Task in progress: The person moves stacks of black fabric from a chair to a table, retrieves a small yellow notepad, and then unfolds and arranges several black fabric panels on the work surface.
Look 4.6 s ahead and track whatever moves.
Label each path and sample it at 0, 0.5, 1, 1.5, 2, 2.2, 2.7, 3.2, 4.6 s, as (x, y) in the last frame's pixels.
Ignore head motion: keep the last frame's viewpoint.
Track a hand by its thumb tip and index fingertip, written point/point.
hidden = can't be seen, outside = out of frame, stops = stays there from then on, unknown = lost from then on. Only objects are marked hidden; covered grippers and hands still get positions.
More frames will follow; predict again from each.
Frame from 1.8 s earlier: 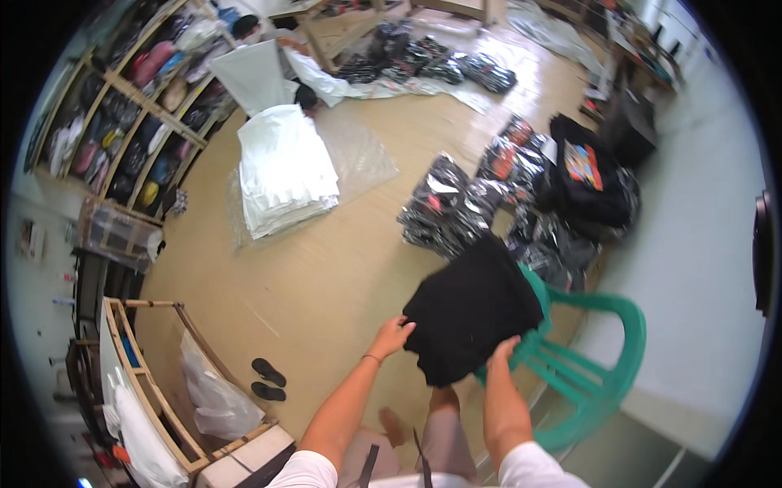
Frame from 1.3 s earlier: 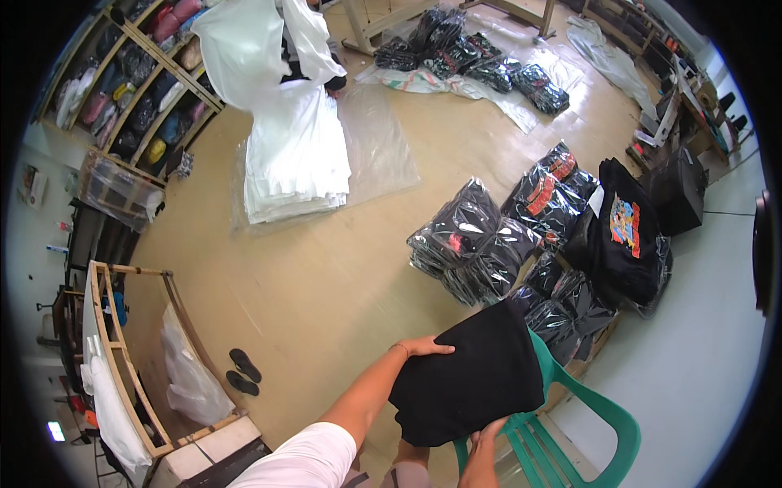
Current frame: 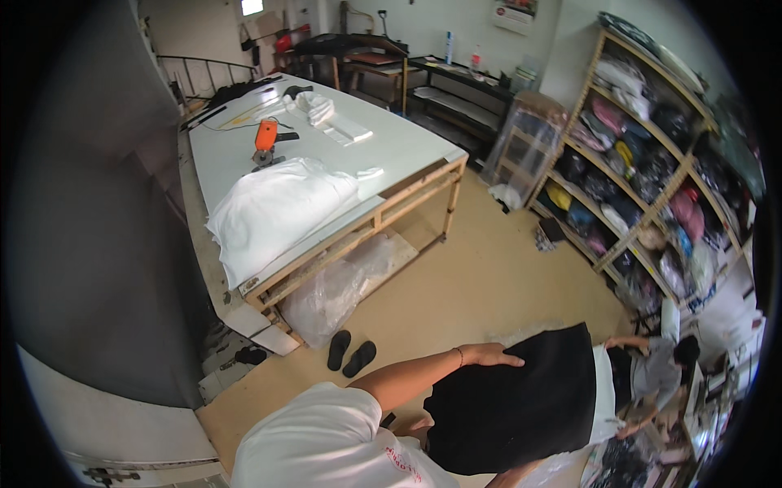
stack of black fabric: (513, 400) (468, 195) (406, 173) stops
loose crumpled white fabric: (320, 112) (320, 112) (320, 112) (320, 112) (320, 112) (320, 112) (299, 118) (294, 118) (247, 121)
left hand: (522, 365)/(507, 359) (434, 187)/(434, 203) (386, 183)/(383, 200) (409, 144)/(400, 140) (375, 135)/(367, 135) (342, 126)/(333, 127) (316, 134)/(309, 140) (313, 130)/(306, 135) (258, 118)/(250, 123)

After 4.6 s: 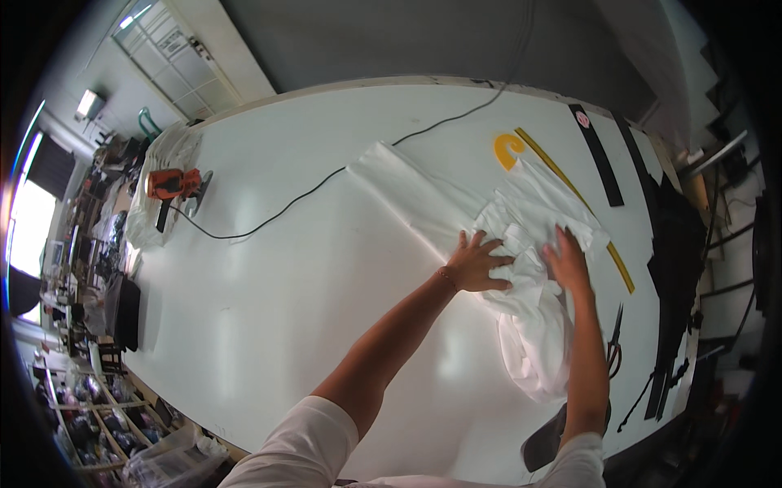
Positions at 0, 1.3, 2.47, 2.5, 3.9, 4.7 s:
left hand: (506, 290)/(511, 261) (257, 481)/(257, 474) (231, 469)/(241, 469) (227, 466)/(237, 466) (189, 434)/(197, 435) (185, 429)/(193, 432)
right hand: (545, 248)/(558, 226) (192, 394)/(182, 366) (129, 310)/(128, 292) (129, 309)/(127, 292) (127, 299)/(125, 283) unknown

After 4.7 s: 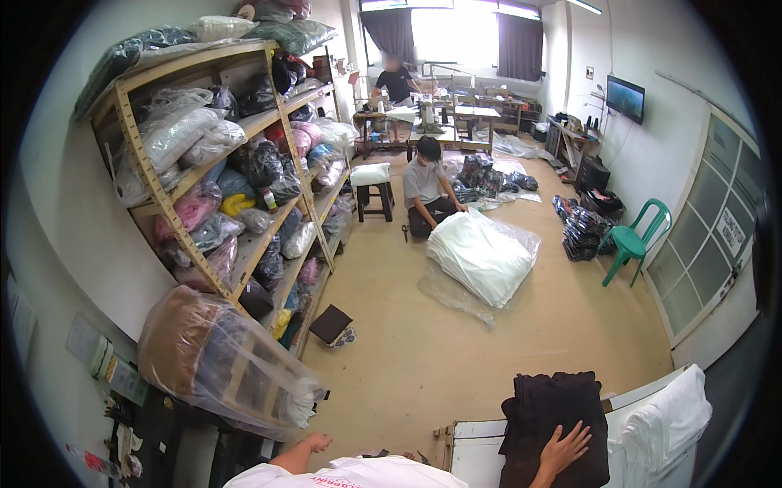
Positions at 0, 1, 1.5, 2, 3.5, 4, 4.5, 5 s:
left hand: (333, 439)/(331, 443) (331, 445)/(330, 450) (337, 451)/(336, 458) (332, 424)/(331, 433) (349, 253)/(347, 262) (359, 268)/(360, 277) (441, 303)/(451, 307) (447, 321)/(447, 327)

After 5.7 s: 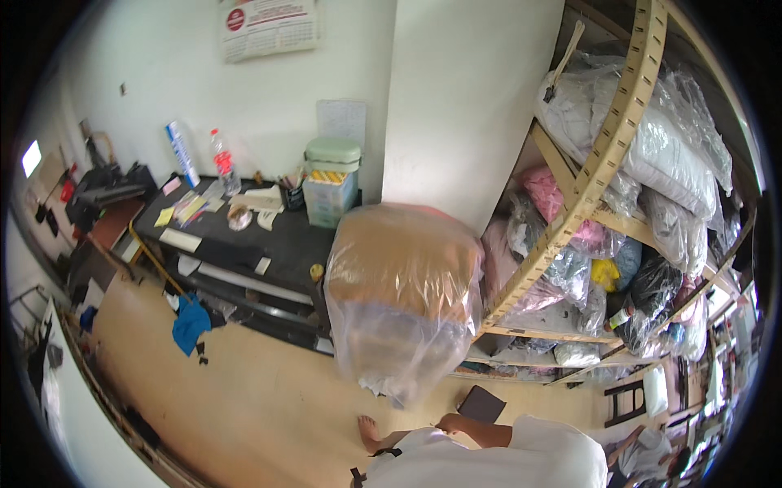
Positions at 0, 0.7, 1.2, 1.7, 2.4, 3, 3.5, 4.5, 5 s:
yellow and pink notepad: hidden hidden hidden hidden hidden hidden hidden (303, 180) (277, 157)
left hand: (373, 456)/(374, 453) (284, 432)/(286, 434) (316, 405)/(312, 408) (369, 429)/(357, 427) (373, 449)/(367, 451) (312, 407)/(307, 411) (278, 173)/(279, 176) (304, 168)/(307, 168) (273, 141)/(276, 142)
right hand: (434, 433)/(433, 432) (436, 463)/(435, 469) outside outside (381, 455)/(379, 457) (352, 414)/(347, 419) (377, 403)/(377, 406) (209, 185)/(211, 173) (245, 168)/(262, 147)

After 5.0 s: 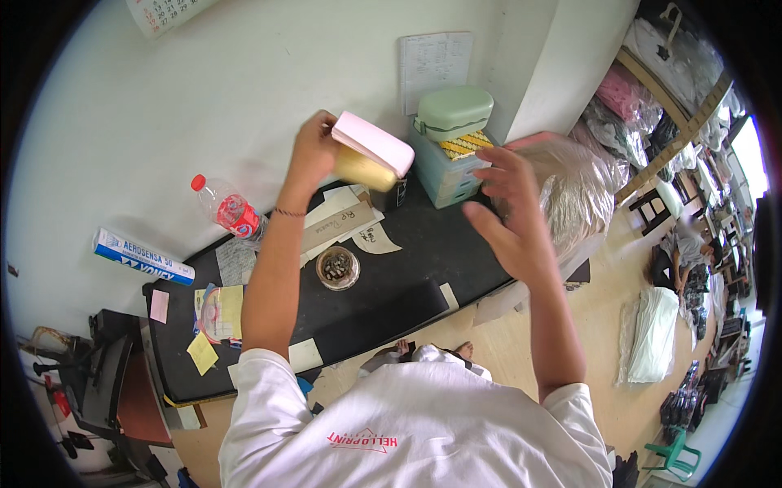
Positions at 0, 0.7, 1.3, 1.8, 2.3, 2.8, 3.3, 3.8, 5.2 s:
yellow and pink notepad: (370, 151) (511, 220) (533, 255) (511, 244) (481, 242) (429, 252) (480, 279) (517, 283) (528, 269)
left hand: (341, 129)/(342, 129) (474, 274)/(481, 244) (496, 237)/(477, 192) (486, 264)/(494, 248) (454, 224)/(462, 211) (411, 234)/(422, 227) (460, 246)/(476, 244) (503, 232)/(521, 242) (525, 226)/(539, 232)
right hand: (471, 207)/(490, 152) (525, 222)/(523, 209) (527, 257)/(535, 238) (530, 259)/(532, 257) (503, 304)/(507, 292) (491, 282)/(508, 267) (504, 278)/(503, 284) (552, 288)/(540, 290) (583, 280)/(571, 277)

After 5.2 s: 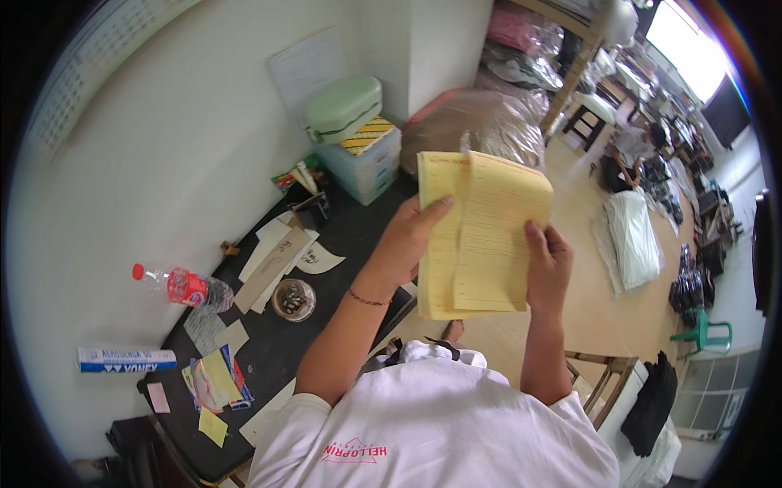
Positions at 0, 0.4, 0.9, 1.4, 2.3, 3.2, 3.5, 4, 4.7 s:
yellow and pink notepad: (470, 234) (443, 229) (418, 248) (408, 238) (289, 178) hidden hidden hidden hidden
yellow paper slip with pink copy: (501, 234) (519, 247) (469, 262) (452, 274) (518, 284) (568, 335) (596, 402) (573, 449) (586, 458)
left hand: (448, 195)/(468, 194) (423, 250)/(432, 237) (422, 255)/(412, 224) (401, 243)/(417, 232) (291, 179)/(284, 172) (357, 182)/(355, 166) (586, 351)/(584, 351) (635, 430)/(647, 421) (630, 431)/(647, 426)
right hand: (533, 224)/(521, 225) (515, 244)/(505, 244) (479, 236)/(462, 232) (467, 243)/(442, 235) (534, 268)/(520, 262) (589, 344)/(585, 335) (609, 406)/(606, 401) (571, 456)/(566, 458) (583, 468)/(576, 469)

